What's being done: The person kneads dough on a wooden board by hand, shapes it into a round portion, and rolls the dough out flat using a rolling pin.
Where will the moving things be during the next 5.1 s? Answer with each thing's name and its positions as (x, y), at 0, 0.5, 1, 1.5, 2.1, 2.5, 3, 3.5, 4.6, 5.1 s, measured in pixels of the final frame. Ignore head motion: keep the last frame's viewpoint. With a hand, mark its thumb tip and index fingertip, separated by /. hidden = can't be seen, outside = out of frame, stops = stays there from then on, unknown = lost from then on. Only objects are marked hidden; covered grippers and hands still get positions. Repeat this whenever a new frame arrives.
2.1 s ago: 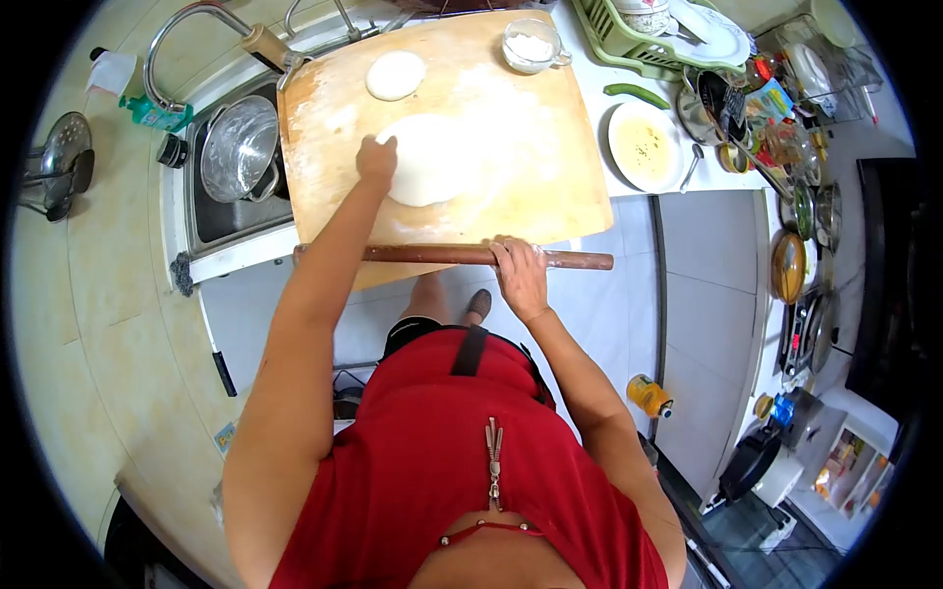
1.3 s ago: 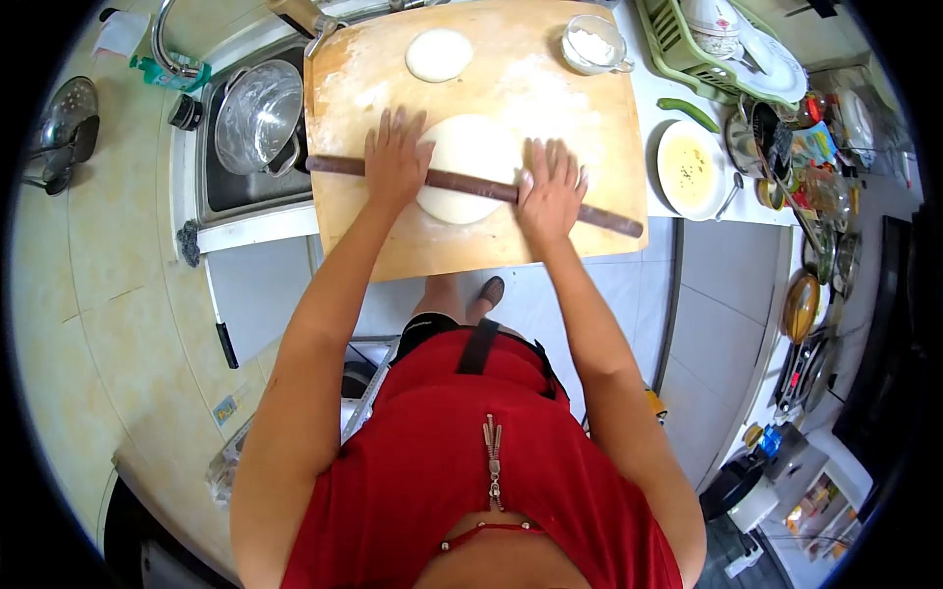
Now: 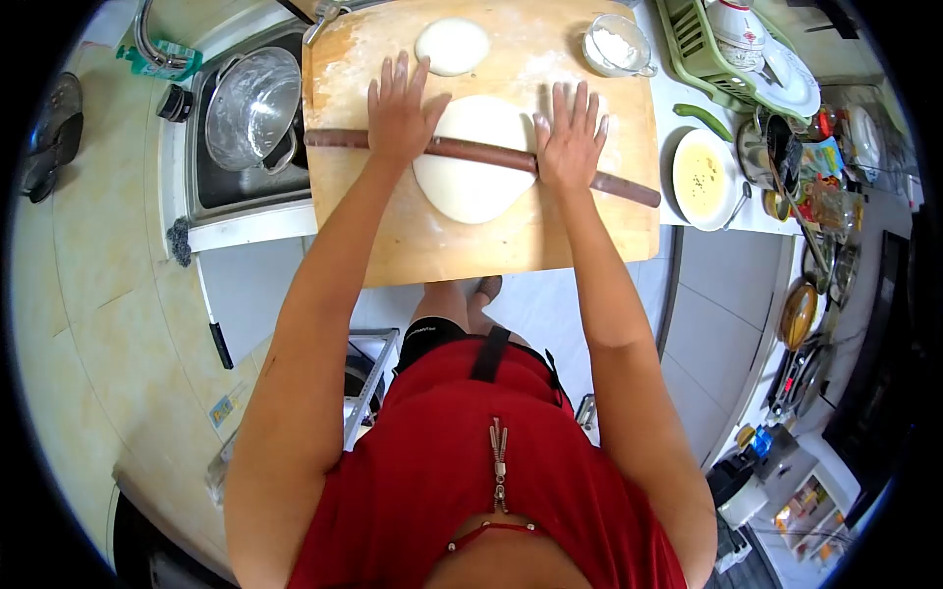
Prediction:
long wooden rolling pin: (486, 153) (481, 185) (510, 201) (606, 203) (472, 237) (477, 170) (479, 170) (473, 223) (478, 128) (481, 92)
large flattened dough round: (474, 159) (474, 159) (474, 159) (449, 151) (462, 161) stops
left hand: (444, 95)/(425, 58) (425, 150)/(408, 111) (403, 175)/(367, 160) (399, 146)/(382, 143) (411, 226)/(388, 206) (431, 117)/(411, 83) (431, 118)/(410, 81) (406, 235)/(381, 199) (433, 136)/(416, 98) (442, 62)/(422, 28)
right hand: (538, 118)/(558, 85) (516, 192)/(539, 160) (548, 260)/(566, 243) (599, 283)/(620, 271) (518, 264)/(523, 235) (543, 149)/(563, 117) (539, 150)/(567, 121) (509, 265)/(528, 228) (514, 154)/(539, 119) (522, 79)/(542, 53)

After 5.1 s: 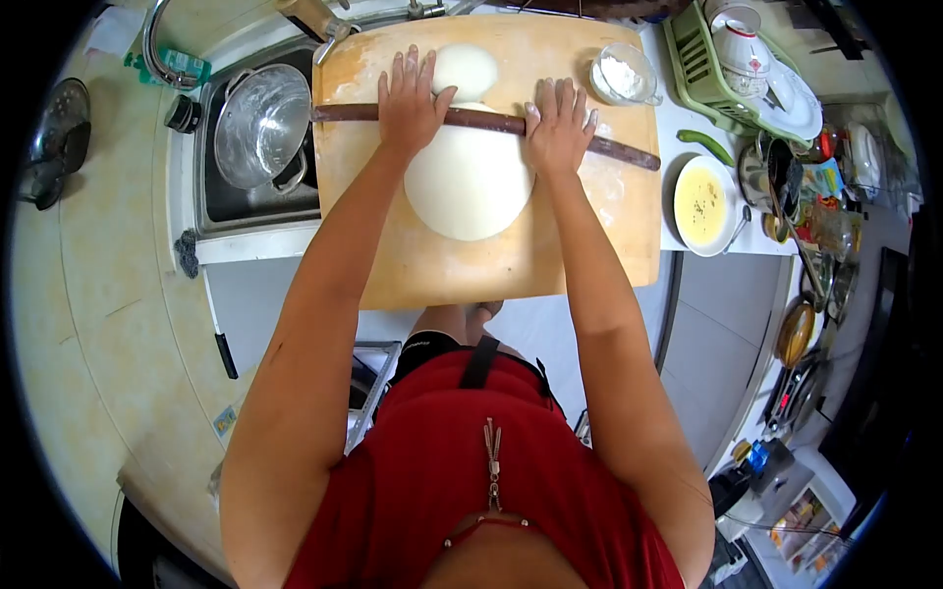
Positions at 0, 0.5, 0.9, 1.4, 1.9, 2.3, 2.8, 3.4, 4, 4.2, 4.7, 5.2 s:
long wooden rolling pin: (489, 121) (485, 173) (486, 159) (489, 170) (503, 206) (501, 264) (530, 281) (506, 321) (551, 338) (555, 339) (535, 335) (511, 298)
large flattened dough round: (469, 172) (473, 187) (471, 186) (471, 188) (471, 188) (471, 188) (471, 188) (471, 188) (471, 188) (471, 188) (468, 188) (493, 194)
left hand: (452, 89)/(433, 54) (438, 183)/(413, 140) (451, 158)/(440, 116) (465, 122)/(447, 78) (480, 133)/(497, 102) (623, 81)/(634, 75) (635, 84)/(629, 76) (505, 218)/(528, 181) (506, 174)/(518, 141) (525, 214)/(543, 184) (448, 157)/(411, 154) (431, 229)/(411, 206)
right hand: (530, 108)/(550, 82) (520, 203)/(542, 167) (523, 179)/(541, 147) (525, 196)/(536, 177) (523, 226)/(525, 208) (523, 278)/(521, 260) (547, 296)/(550, 282) (523, 327)/(517, 314) (537, 340)/(541, 336) (539, 345)/(546, 340) (564, 348)/(566, 337) (541, 322)/(548, 304)

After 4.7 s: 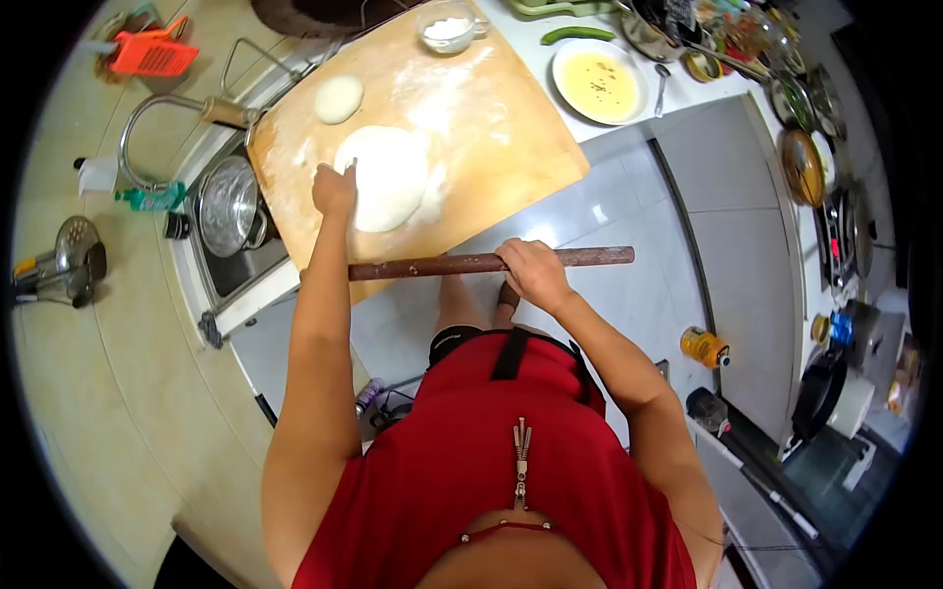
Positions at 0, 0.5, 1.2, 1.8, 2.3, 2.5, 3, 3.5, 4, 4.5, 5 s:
long wooden rolling pin: (470, 264) (437, 241) (401, 166) (413, 218) (393, 167) (385, 145) (401, 187) (418, 186) (465, 154) (420, 191) (404, 192)
large flattened dough round: (382, 178) (404, 173) (404, 173) (404, 173) (404, 173) (404, 173) (404, 173) (404, 173) (394, 171) (415, 173) (407, 164)
left hand: (354, 162)/(330, 174) (350, 215)/(332, 206) (346, 138)/(326, 117) (366, 238)/(343, 212) (340, 158)/(319, 139) (328, 120)/(306, 101) (356, 205)/(328, 183) (338, 205)/(316, 201) (338, 179)/(334, 186) (393, 226)/(396, 225) (354, 195)/(331, 176)
right hand: (510, 267)/(501, 253) (475, 252)/(466, 229) (420, 120)/(423, 85) (455, 235)/(449, 200) (415, 130)/(415, 97) (402, 92)/(405, 60) (435, 184)/(433, 155) (477, 204)/(474, 182) (523, 210)/(529, 186) (480, 203)/(470, 181) (436, 168)/(434, 129)

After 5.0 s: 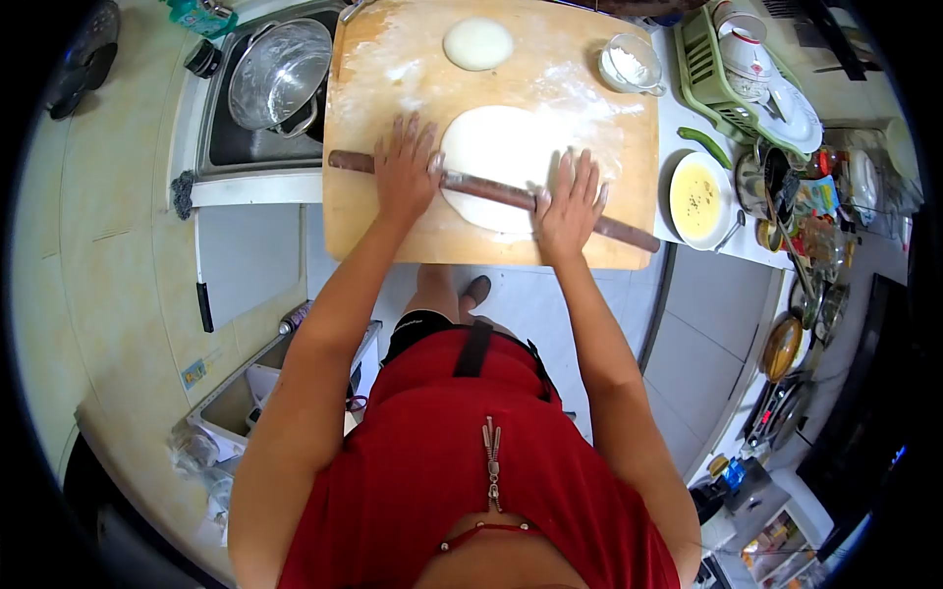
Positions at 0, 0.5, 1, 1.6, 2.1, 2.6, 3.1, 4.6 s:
long wooden rolling pin: (498, 191) (508, 145) (491, 216) (509, 125) (492, 185) (541, 187) (582, 213) (517, 188)
large flattened dough round: (504, 168) (504, 168) (504, 168) (504, 168) (504, 168) (512, 151) (484, 152) (474, 146)
left hand: (440, 157)/(430, 122) (458, 78)/(442, 45) (417, 223)/(398, 182) (465, 52)/(449, 16) (419, 178)/(404, 138) (464, 126)/(431, 108) (404, 131)/(397, 136) (429, 55)/(411, 22)
right hand: (541, 189)/(566, 155) (559, 110)/(584, 85) (524, 254)/(545, 221) (564, 93)/(585, 66) (524, 212)/(538, 188) (568, 263)/(592, 249) (591, 288)/(616, 278) (538, 82)/(555, 51)

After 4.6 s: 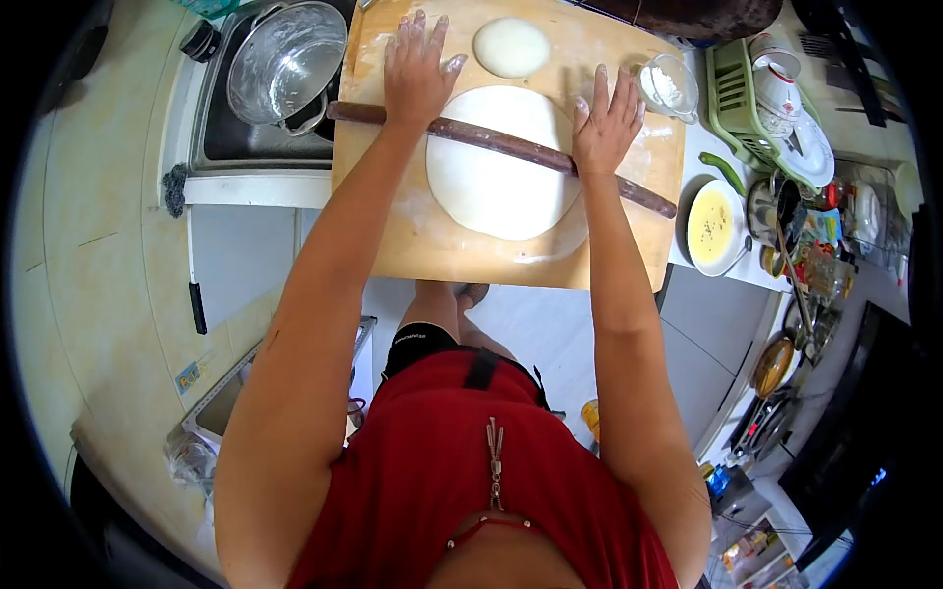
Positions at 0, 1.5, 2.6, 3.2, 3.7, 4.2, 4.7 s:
long wooden rolling pin: (545, 211) (557, 202) (627, 208) (622, 198) (623, 204) (635, 233) (639, 226)
large flattened dough round: (502, 162) (502, 162) (507, 170) (499, 171) (519, 191) (574, 208) (569, 189)
left hand: (461, 57)/(445, 18) (461, 80)/(446, 42) (462, 114)/(444, 106) (467, 187)/(447, 183) (540, 226)/(541, 221) (532, 210)/(515, 189) (541, 127)/(525, 107)
right hand: (576, 100)/(599, 70) (572, 130)/(600, 103) (611, 304)/(631, 294) (608, 301)/(625, 290) (622, 300)/(637, 290) (639, 309)/(654, 301) (637, 304)/(651, 296)

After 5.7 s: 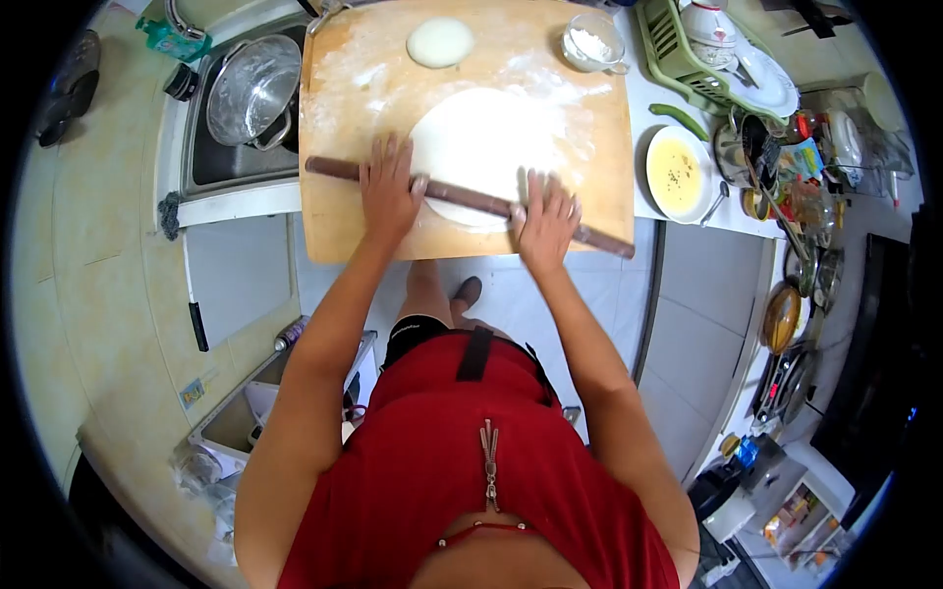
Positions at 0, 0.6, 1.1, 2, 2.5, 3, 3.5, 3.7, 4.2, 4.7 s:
long wooden rolling pin: (473, 200) (473, 182) (476, 149) (469, 204) (504, 195) (460, 226) (516, 240) (537, 233) (562, 222) (513, 221)
left hand: (424, 174)/(410, 141) (428, 166)/(409, 126) (435, 105)/(420, 68) (426, 183)/(420, 144) (565, 158)/(574, 119) (450, 206)/(455, 165) (511, 222)/(530, 185) (556, 217)/(576, 181) (614, 234)/(640, 201) (545, 201)/(565, 166)
right hand: (515, 207)/(533, 172) (521, 187)/(541, 154) (531, 124)/(553, 94) (523, 241)/(535, 217) (537, 264)/(552, 248) (508, 300)/(518, 295) (518, 334)/(520, 317) (527, 332)/(530, 321) (544, 337)/(549, 337) (521, 339)/(534, 330)

